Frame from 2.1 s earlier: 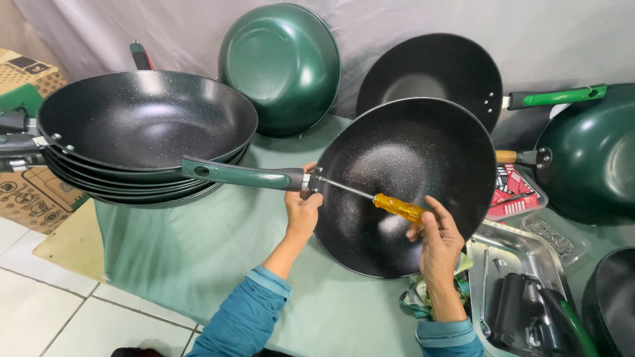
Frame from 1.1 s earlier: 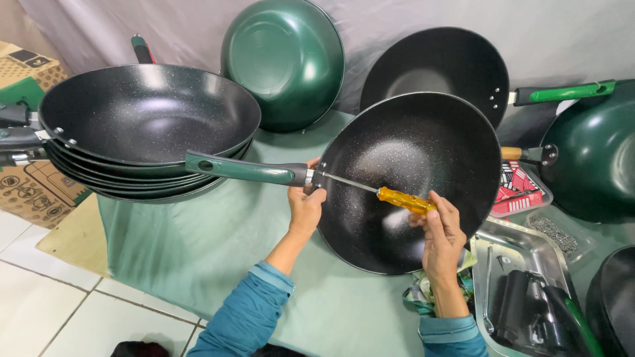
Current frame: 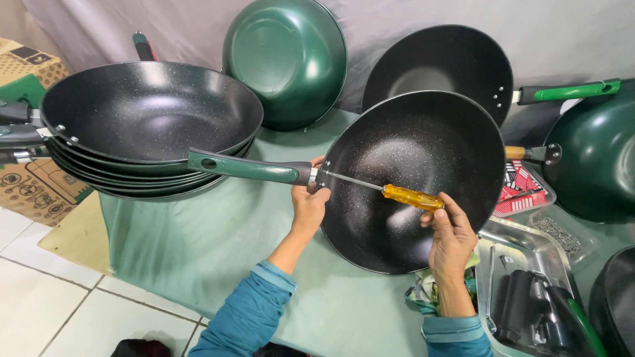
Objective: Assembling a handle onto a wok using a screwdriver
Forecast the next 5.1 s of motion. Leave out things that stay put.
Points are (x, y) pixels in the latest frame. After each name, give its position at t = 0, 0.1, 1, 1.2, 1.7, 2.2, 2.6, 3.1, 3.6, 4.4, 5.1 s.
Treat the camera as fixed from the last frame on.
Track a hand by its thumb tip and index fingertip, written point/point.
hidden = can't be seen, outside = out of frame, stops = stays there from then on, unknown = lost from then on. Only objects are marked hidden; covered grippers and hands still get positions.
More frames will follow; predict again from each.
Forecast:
yellow-handled screwdriver: (391, 191) (391, 192) (390, 195) (390, 195) (391, 195) (390, 196) (400, 201) (390, 203) stops
right hand: (439, 211)/(446, 195) (439, 211)/(444, 195) (438, 211)/(433, 199) (438, 210)/(433, 197) (437, 210)/(439, 196) (435, 211)/(435, 198) (452, 211)/(447, 199) (440, 211)/(436, 199) (444, 211)/(440, 199) (442, 212)/(445, 195) (441, 211)/(443, 200)

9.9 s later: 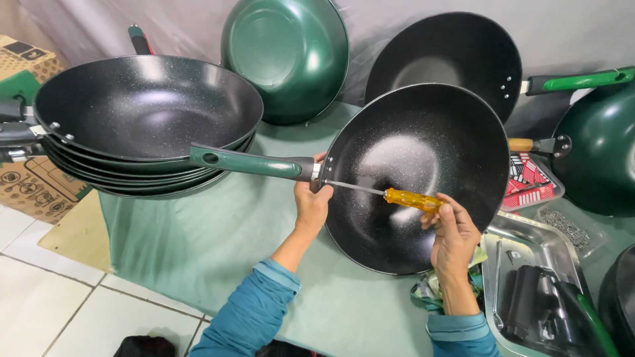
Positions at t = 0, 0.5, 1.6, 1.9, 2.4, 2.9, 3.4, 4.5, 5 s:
right hand: (444, 206)/(442, 195) (441, 207)/(447, 188) (442, 206)/(445, 195) (440, 207)/(446, 190) (440, 206)/(443, 194) (439, 205)/(438, 196) (438, 206)/(441, 190) (438, 207)/(439, 193) (426, 209)/(425, 197)

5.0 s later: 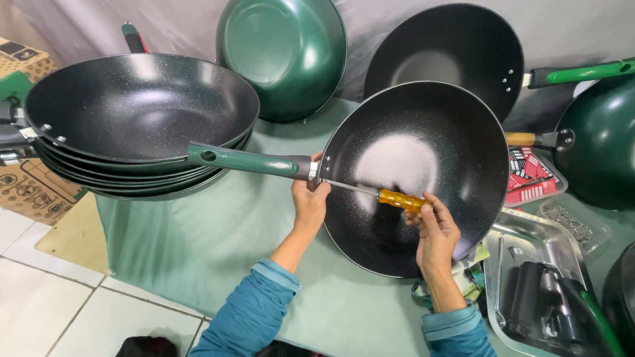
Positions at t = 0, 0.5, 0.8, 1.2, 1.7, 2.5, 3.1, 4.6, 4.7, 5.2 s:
black wok with dark green handle: (414, 178) (415, 181) (415, 185) (416, 187) (410, 191) (386, 194) (377, 195) (381, 196) stops
yellow-handled screwdriver: (382, 195) (379, 199) (382, 197) (379, 199) (381, 205) (381, 204) (389, 191) (350, 184) stops
left hand: (328, 184)/(324, 152) (329, 183)/(324, 153) (328, 184)/(324, 153) (328, 184)/(325, 156) (331, 200)/(319, 178) (309, 221)/(295, 197) (302, 211)/(295, 200) (291, 192)/(291, 195) stops
right hand: (426, 207)/(425, 194) (418, 208)/(416, 199) (421, 207)/(422, 194) (412, 208)/(410, 198) (419, 208)/(418, 196) (430, 201)/(430, 189) (438, 189)/(441, 179) (392, 175)/(391, 165) stops

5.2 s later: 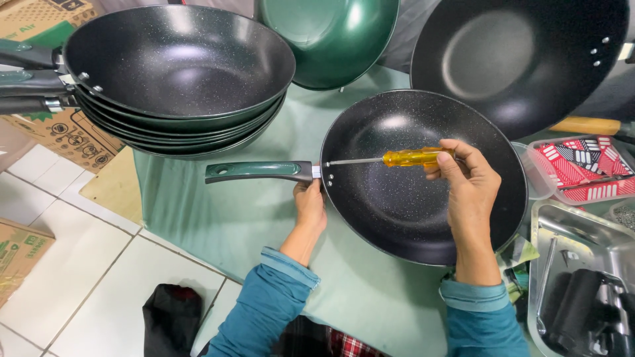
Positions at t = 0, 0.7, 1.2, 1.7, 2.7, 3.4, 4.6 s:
left hand: (323, 165)/(321, 167) (324, 167)/(323, 166) (323, 166)/(322, 166) (325, 180)/(325, 178) (325, 183)/(327, 181) stops

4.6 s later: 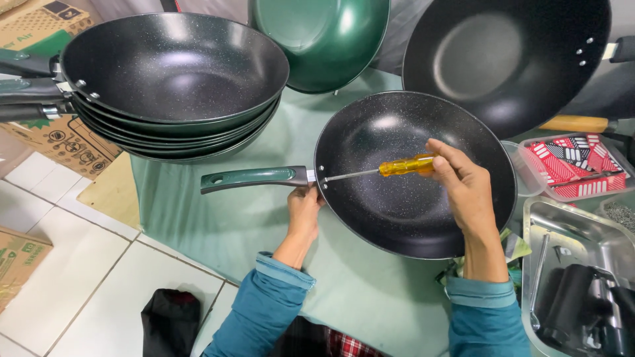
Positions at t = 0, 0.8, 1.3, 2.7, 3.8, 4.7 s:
yellow-handled screwdriver: (386, 170) (386, 170) (388, 170) (396, 162) (606, 323) (493, 263)
left hand: (321, 185)/(322, 184) (320, 185)/(322, 186) (318, 188)/(322, 183) (316, 180)/(315, 180) (470, 309)/(476, 304) (456, 292)/(469, 283)
right hand: (434, 160)/(429, 143) (431, 160)/(430, 142) (433, 157)/(432, 145) (455, 150)/(449, 139) outside (482, 295)/(483, 283)

